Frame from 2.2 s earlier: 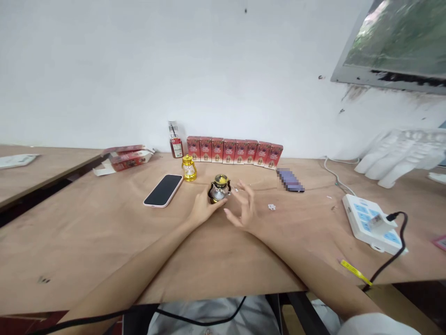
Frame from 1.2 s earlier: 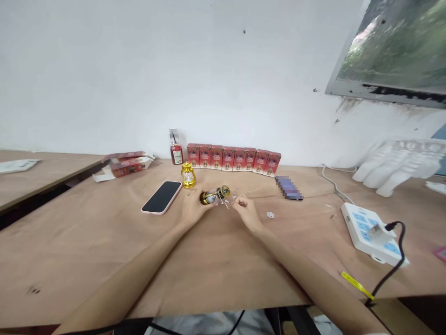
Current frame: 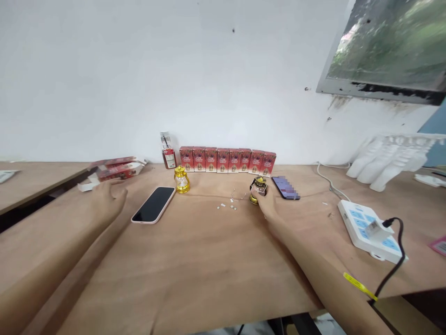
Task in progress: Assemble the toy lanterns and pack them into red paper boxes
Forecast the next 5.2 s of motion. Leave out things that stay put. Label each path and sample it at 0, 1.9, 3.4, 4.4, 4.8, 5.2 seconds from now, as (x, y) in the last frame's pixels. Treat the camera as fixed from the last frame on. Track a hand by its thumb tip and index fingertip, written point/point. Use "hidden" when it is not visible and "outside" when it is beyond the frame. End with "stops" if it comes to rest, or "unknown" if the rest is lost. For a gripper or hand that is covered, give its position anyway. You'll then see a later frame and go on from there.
red paper box: (115, 174) (179, 189) (196, 216) (187, 222) stops
left hand: (128, 187)/(126, 183) (165, 196)/(160, 188) (209, 232)/(215, 225) (209, 229)/(217, 214) (211, 236)/(212, 217) (210, 232)/(213, 214)
right hand: (253, 189)/(259, 186) (229, 217)/(239, 196) (213, 229)/(215, 219) (222, 225)/(221, 225) (217, 230)/(215, 214) (223, 221)/(221, 214)

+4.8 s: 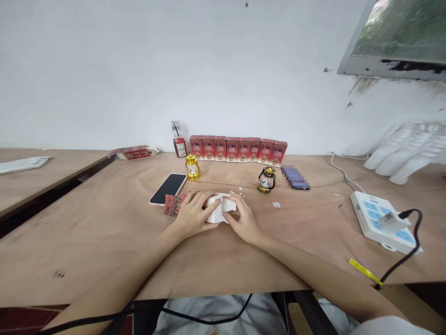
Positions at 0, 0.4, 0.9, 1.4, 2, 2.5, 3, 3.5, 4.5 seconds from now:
black and gold toy lantern: (266, 180) (266, 180) (266, 180) (266, 180) (266, 180) (265, 178) (246, 172) (213, 170) hidden
red paper box: (199, 206) (198, 207) (198, 209) (201, 210) (211, 193) (207, 203) (209, 203) (211, 205) (215, 208)
left hand: (220, 219)/(220, 201) (219, 214)/(222, 199) (218, 218)/(223, 207) (220, 224)/(224, 212) (211, 200)/(196, 174) (213, 202)/(200, 177) (214, 206)/(195, 179) (216, 208)/(197, 182) (215, 212)/(212, 183)
right hand: (225, 214)/(224, 199) (231, 205)/(230, 199) (224, 215)/(226, 209) (221, 220)/(224, 202) (224, 219)/(212, 217) (260, 180)/(265, 166) (251, 170)/(263, 149) (212, 169)/(224, 149) (213, 195)/(213, 203)

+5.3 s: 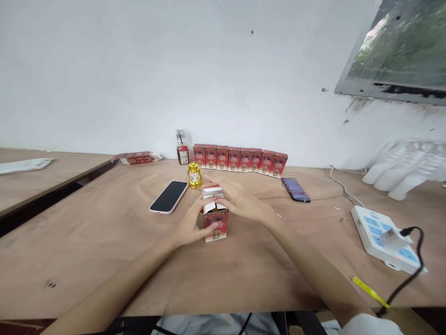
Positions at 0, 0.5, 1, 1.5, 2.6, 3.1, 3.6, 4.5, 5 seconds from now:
red paper box: (216, 221) (216, 221) (215, 218) (214, 216) (228, 137) (233, 162) stops
left hand: (216, 223)/(217, 199) (217, 223)/(197, 188) (222, 232)/(202, 187) (221, 231)/(202, 189) (230, 154)/(218, 129) unknown
right hand: (217, 197)/(204, 177) (214, 207)/(199, 195) (214, 206)/(200, 194) (213, 223)/(199, 196) (241, 177)/(253, 158) (227, 176)/(229, 167) (196, 203)/(198, 204) (176, 283)/(175, 275) (236, 208)/(228, 201)

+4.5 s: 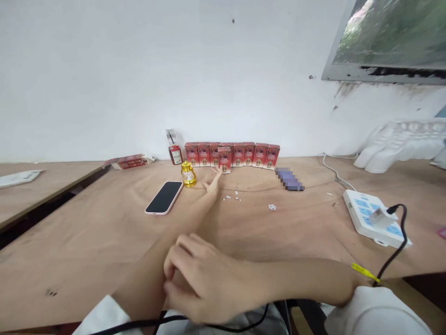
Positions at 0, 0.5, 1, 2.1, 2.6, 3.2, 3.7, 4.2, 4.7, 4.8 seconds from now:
gold toy lantern: (188, 174) (186, 172) (202, 187) (215, 203) (212, 201) (217, 206) (217, 205) (203, 193) (212, 200) (213, 201)
small silver button battery: (237, 197) hidden hidden hidden (236, 198) (221, 205) (222, 204) hidden hidden hidden
right hand: (171, 279)/(170, 271) (232, 203)/(223, 197) (227, 202)/(223, 202) (229, 201)/(225, 198) (238, 199)/(234, 200) (227, 208)/(223, 210) (228, 204)/(225, 204) (240, 204)/(234, 195) stops

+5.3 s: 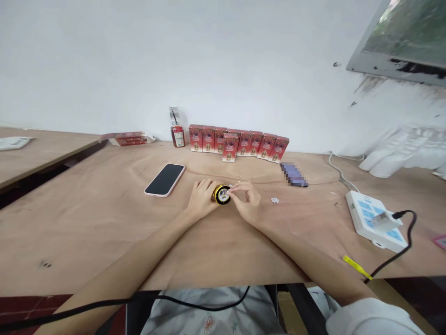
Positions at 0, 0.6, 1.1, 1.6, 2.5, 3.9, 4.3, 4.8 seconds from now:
gold toy lantern: (221, 194) (219, 190) (209, 182) (211, 184) (222, 193) (222, 193) (224, 194) (218, 188)
small white battery cover: (275, 200) (275, 200) (273, 199) (236, 193) (224, 194) (226, 194) (227, 194) hidden
left hand: (222, 197)/(222, 187) (219, 194)/(217, 186) (213, 188)/(210, 178) (214, 189)/(210, 181) (222, 196)/(220, 187) (224, 197)/(221, 185) (225, 197)/(221, 186) (221, 192)/(229, 187)
right hand: (230, 191)/(233, 191) (225, 204)/(217, 196) (271, 203)/(266, 191) (239, 197)/(233, 196) (229, 201)/(221, 199) (231, 198)/(222, 197) (227, 196)/(229, 190) (224, 205)/(229, 188)

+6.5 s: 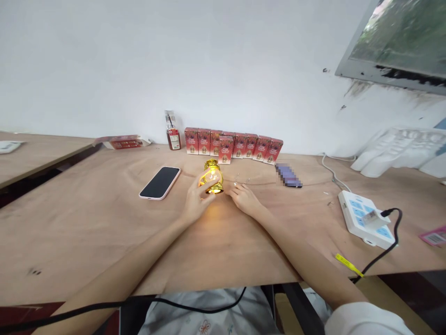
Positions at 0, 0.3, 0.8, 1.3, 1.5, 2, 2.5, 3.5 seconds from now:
right hand: (231, 195)/(226, 194) (230, 197)/(227, 196) (235, 198)/(234, 197) (234, 199)/(235, 197) (233, 198)/(235, 196) (231, 200)/(234, 197) stops

